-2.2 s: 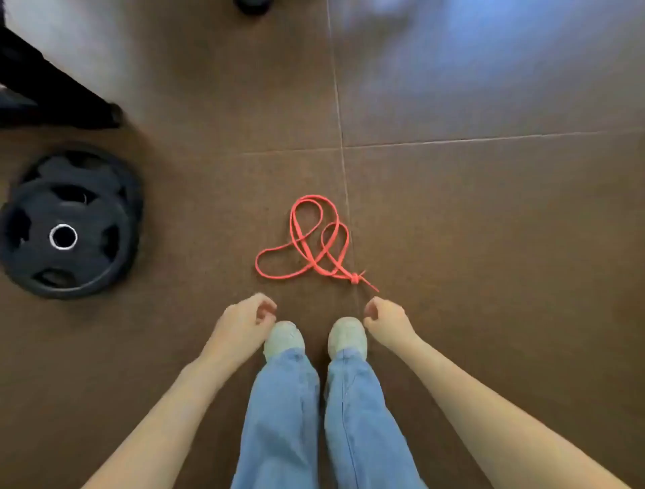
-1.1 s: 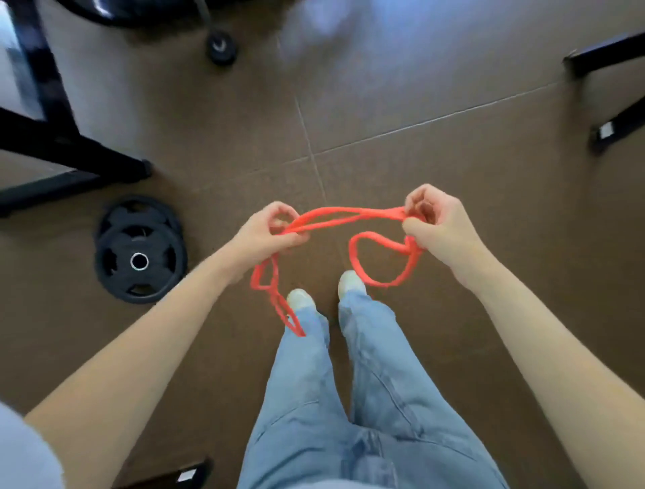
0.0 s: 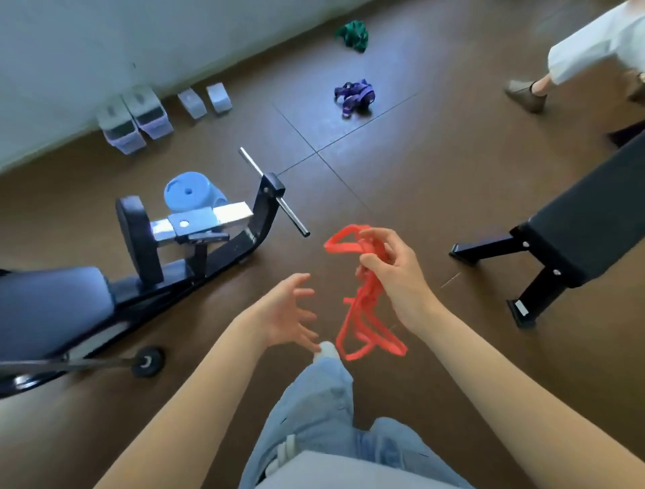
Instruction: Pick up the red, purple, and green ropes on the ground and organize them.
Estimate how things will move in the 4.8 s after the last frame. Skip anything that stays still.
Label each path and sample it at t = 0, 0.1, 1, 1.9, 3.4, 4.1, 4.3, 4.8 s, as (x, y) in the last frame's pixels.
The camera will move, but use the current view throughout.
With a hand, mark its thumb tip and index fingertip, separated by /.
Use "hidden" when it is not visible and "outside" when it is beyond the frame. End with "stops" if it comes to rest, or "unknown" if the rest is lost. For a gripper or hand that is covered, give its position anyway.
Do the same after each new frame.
red resistance band: (367, 292) (360, 220) outside (335, 15) outside outside outside outside
purple and gray band bundle: (355, 98) (355, 98) (355, 98) (355, 98) (333, 23) (331, 35) (326, 15) outside
green and black band bundle: (354, 35) (354, 35) (354, 35) (354, 35) (354, 35) (352, 37) (356, 12) outside
left hand: (313, 280)/(321, 297) (324, 237)/(330, 272) outside (332, 45)/(329, 45) (339, 3)/(339, 4) (334, 18)/(335, 21) outside outside
right hand: (362, 259)/(360, 235) (359, 209)/(359, 188) outside (366, 49)/(367, 56) (363, 17)/(362, 21) (352, 32)/(350, 33) outside outside

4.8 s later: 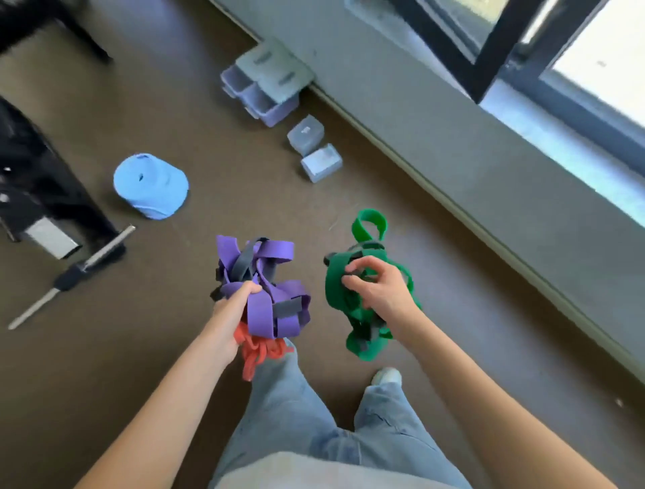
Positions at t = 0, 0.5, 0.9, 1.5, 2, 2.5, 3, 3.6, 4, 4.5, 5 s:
red resistance band: (259, 350) outside outside outside outside outside (179, 29) (203, 65) (191, 77) (169, 86) (227, 154)
purple and gray band bundle: (262, 287) (112, 205) (95, 118) (146, 18) (182, 43) (207, 114) (216, 123) stops
green and black band bundle: (368, 287) (253, 202) (227, 125) (239, 99) (245, 138) (240, 164) stops
left hand: (262, 290)/(263, 297) (52, 172)/(70, 188) (35, 52)/(47, 74) outside outside (179, 59)/(182, 62) (194, 76)/(201, 78) (229, 108)/(235, 112) (227, 102)/(235, 103) (226, 92)/(227, 93) (247, 145)/(250, 148)
right hand: (344, 282)/(349, 276) (191, 148)/(194, 140) (166, 37)/(170, 32) outside (193, 54)/(207, 62) (185, 67)/(203, 84) (213, 85)/(211, 87) (243, 107)/(240, 108) (241, 117)/(240, 116) (221, 107)/(227, 107) (263, 172)/(270, 174)

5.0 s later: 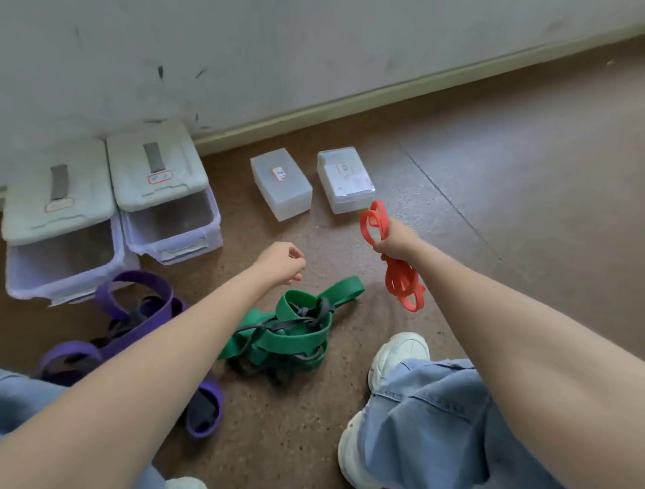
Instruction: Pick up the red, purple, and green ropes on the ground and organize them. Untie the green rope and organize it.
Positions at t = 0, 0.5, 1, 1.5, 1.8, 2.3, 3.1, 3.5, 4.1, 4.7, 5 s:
red resistance band: (396, 262) (392, 217) (316, 355) stops
green and black band bundle: (285, 333) (285, 333) (270, 329) (229, 284) (184, 286) (179, 279) (201, 311) (205, 331) (185, 304) (220, 303) (192, 303)
left hand: (300, 260)/(304, 259) (334, 300)/(323, 282) (283, 315)/(270, 313) (201, 270)/(210, 261) (157, 270)/(175, 218) (136, 297)/(151, 254) (121, 223)/(130, 256) (191, 296)/(179, 260) (122, 198)/(156, 202) (161, 264)/(176, 274) (133, 251)/(167, 260)
right hand: (375, 247)/(378, 236) (377, 249)/(374, 231) (320, 297)/(311, 278) (220, 218)/(224, 246) (161, 210)/(200, 214) (198, 255)/(217, 253) (216, 293)/(228, 250) (185, 252)/(189, 242) (186, 282)/(189, 278) (206, 275)/(222, 231) (199, 320)/(200, 258)

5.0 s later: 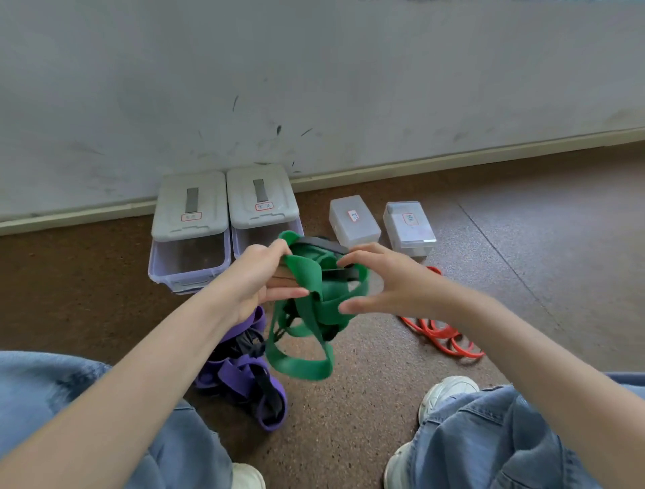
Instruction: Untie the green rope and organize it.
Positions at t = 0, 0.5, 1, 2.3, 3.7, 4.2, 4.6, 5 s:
green and black band bundle: (315, 297) (303, 308) (323, 303) (340, 319) (339, 319) (337, 288) (318, 313) (327, 300)
left hand: (292, 252)/(309, 263) (269, 235)/(276, 250) (300, 247)/(305, 262) (296, 246)/(291, 257) (331, 289)/(324, 269) (338, 232)/(344, 244) (320, 233)/(330, 254) (325, 264)/(321, 264)
right hand: (336, 305)/(331, 265) (342, 293)/(348, 281) (335, 303)/(331, 278) (336, 266)/(336, 264) (351, 228)/(350, 234) (366, 237)/(344, 263) (333, 266)/(326, 278) (348, 247)/(342, 248)

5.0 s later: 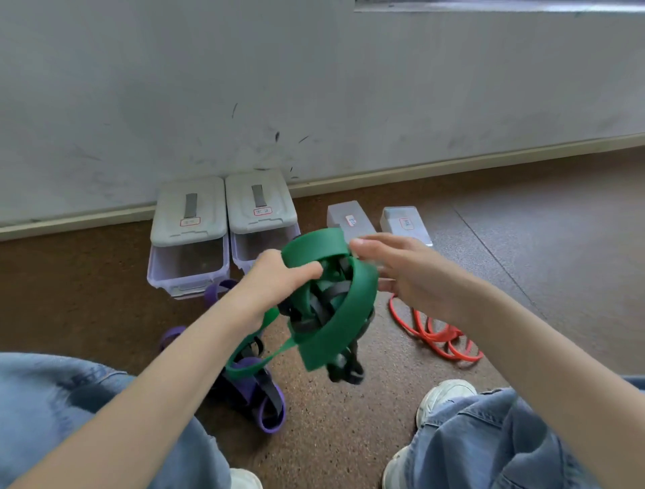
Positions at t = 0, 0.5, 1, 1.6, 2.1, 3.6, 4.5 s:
green and black band bundle: (324, 302) (293, 265) (331, 283) (338, 297) (317, 308) (335, 290) (294, 333)
left hand: (322, 267)/(318, 267) (267, 224)/(265, 228) (287, 248)/(287, 280) (315, 259)/(317, 240) (315, 241)/(313, 243) (325, 271)/(318, 248) (296, 244)/(317, 245)
right hand: (345, 250)/(339, 251) (370, 289)/(374, 239) (391, 226)/(379, 225) (385, 237)/(372, 234) (323, 289)/(324, 242) (348, 246)/(343, 255) (349, 339)/(328, 283)

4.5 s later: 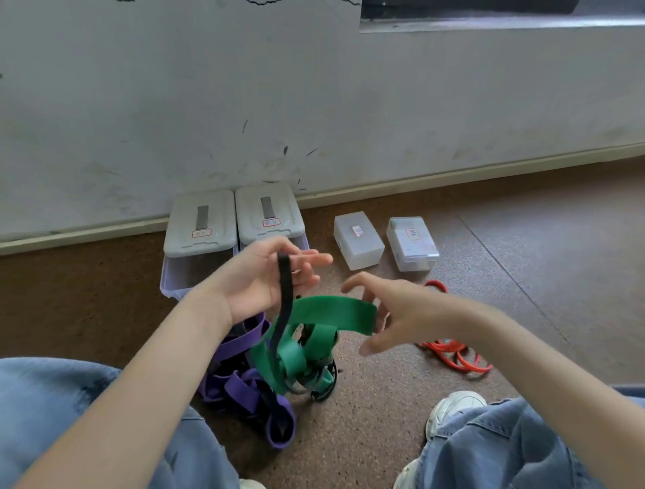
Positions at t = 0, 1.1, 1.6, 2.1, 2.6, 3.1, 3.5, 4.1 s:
green and black band bundle: (304, 341) (345, 361) (336, 331) (366, 313) (318, 325) (379, 307) (336, 300) (338, 300)
left hand: (306, 254)/(326, 255) (358, 244)/(357, 221) (346, 253)/(342, 266) (354, 310)/(342, 279) (320, 242)/(320, 254) (292, 284)/(269, 266) (332, 267)/(324, 241) (291, 283)/(273, 265)
right hand: (358, 348)/(337, 292) (361, 267)/(362, 257) (391, 233)/(382, 222) (373, 239)/(371, 246) (351, 297)/(339, 284) (380, 239)/(379, 256) (384, 253)/(368, 232) (387, 244)/(392, 259)

